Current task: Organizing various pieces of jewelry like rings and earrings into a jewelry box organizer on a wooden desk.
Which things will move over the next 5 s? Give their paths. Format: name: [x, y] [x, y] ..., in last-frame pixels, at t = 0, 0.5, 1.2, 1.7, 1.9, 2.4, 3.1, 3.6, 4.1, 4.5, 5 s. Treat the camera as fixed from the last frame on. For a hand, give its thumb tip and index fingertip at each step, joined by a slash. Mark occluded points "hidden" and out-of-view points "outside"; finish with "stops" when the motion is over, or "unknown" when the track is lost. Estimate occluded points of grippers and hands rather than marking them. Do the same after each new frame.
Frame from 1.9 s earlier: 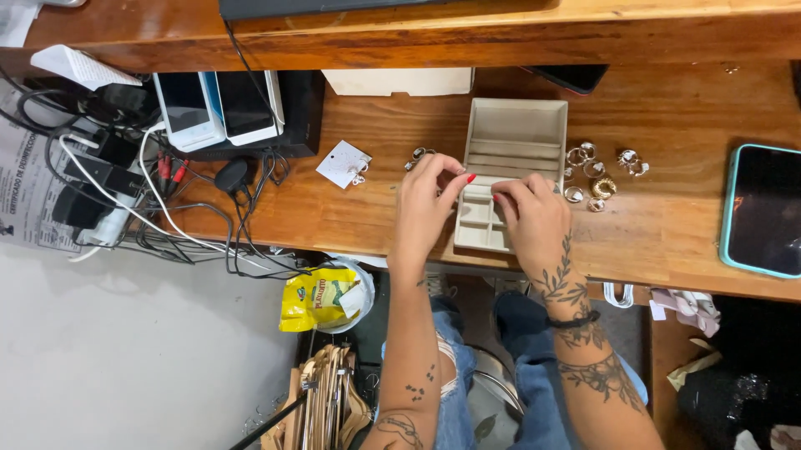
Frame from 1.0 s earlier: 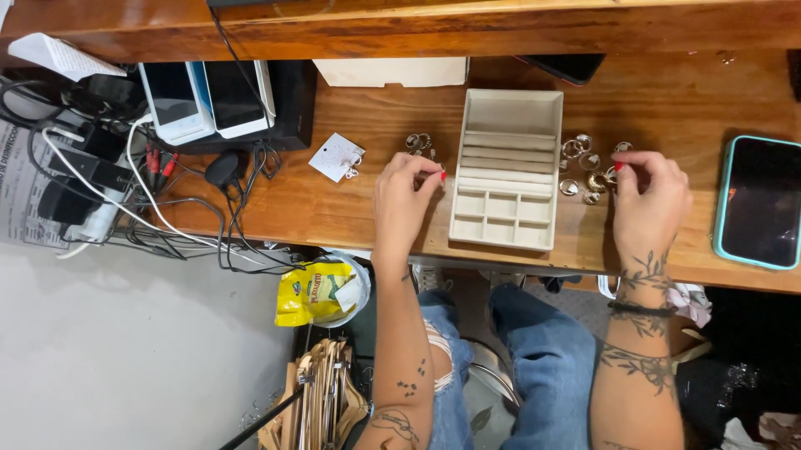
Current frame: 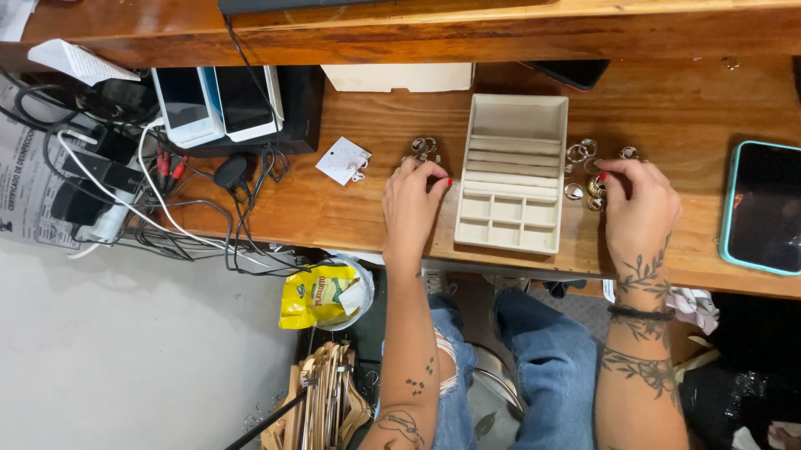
silver ring with a white stone: hidden hidden [480, 173] [542, 163] [541, 168] [506, 187] hidden hidden [510, 181] stops
left hand: [444, 180]/[444, 178] [445, 173]/[445, 173] [487, 184]/[474, 149] [457, 164]/[455, 155] [455, 168]/[448, 149] [450, 173]/[454, 156] [449, 171]/[456, 156] [445, 171]/[438, 153] [432, 180]/[415, 154] [443, 168]/[442, 167] [450, 161]/[447, 164]
right hand: [609, 173]/[603, 164] [583, 181]/[572, 171] [489, 184]/[480, 170] [542, 166]/[541, 151] [546, 171]/[546, 158] [513, 190]/[506, 184] [511, 182]/[500, 183] [510, 184]/[506, 182] [582, 189]/[593, 171] [571, 189]/[577, 186] [578, 174]/[587, 178]

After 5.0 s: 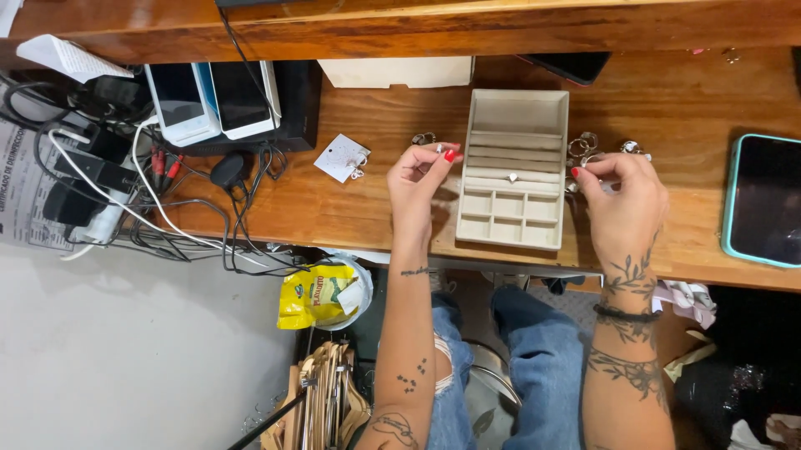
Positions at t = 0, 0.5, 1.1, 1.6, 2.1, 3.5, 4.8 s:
small silver ring: [441, 149] [442, 153] [475, 150] [486, 173] [485, 176] hidden [485, 177]
silver band ring: [576, 166] [572, 159] [563, 161] [556, 170] [553, 167] [541, 183] [540, 180]
left hand: [452, 157]/[448, 160] [450, 151]/[452, 174] [471, 161]/[476, 159] [494, 178]/[484, 176] [491, 178]/[488, 184] [496, 173]/[480, 175] [475, 159]/[467, 163]
right hand: [580, 169]/[590, 173] [567, 165]/[575, 149] [571, 162]/[568, 153] [562, 168]/[563, 155] [561, 171]/[554, 154] [549, 181]/[550, 177] [585, 156]/[587, 154]

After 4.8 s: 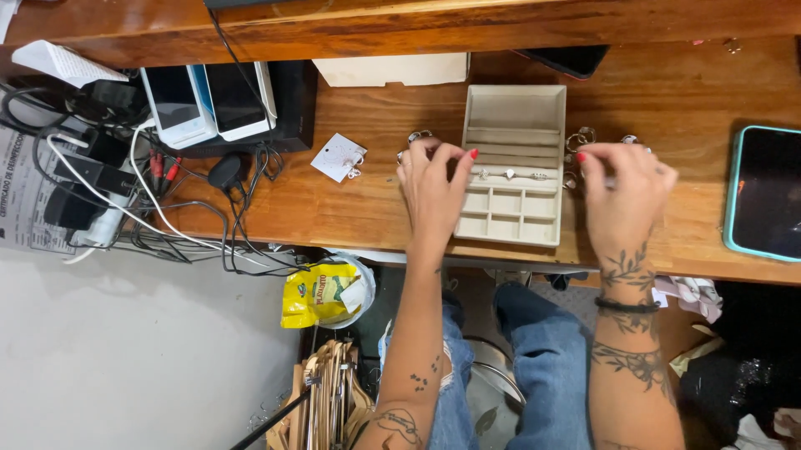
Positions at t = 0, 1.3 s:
left hand: [471, 155]/[463, 160] [429, 174]/[416, 164]
right hand: [583, 150]/[585, 148] [590, 192]/[584, 191]

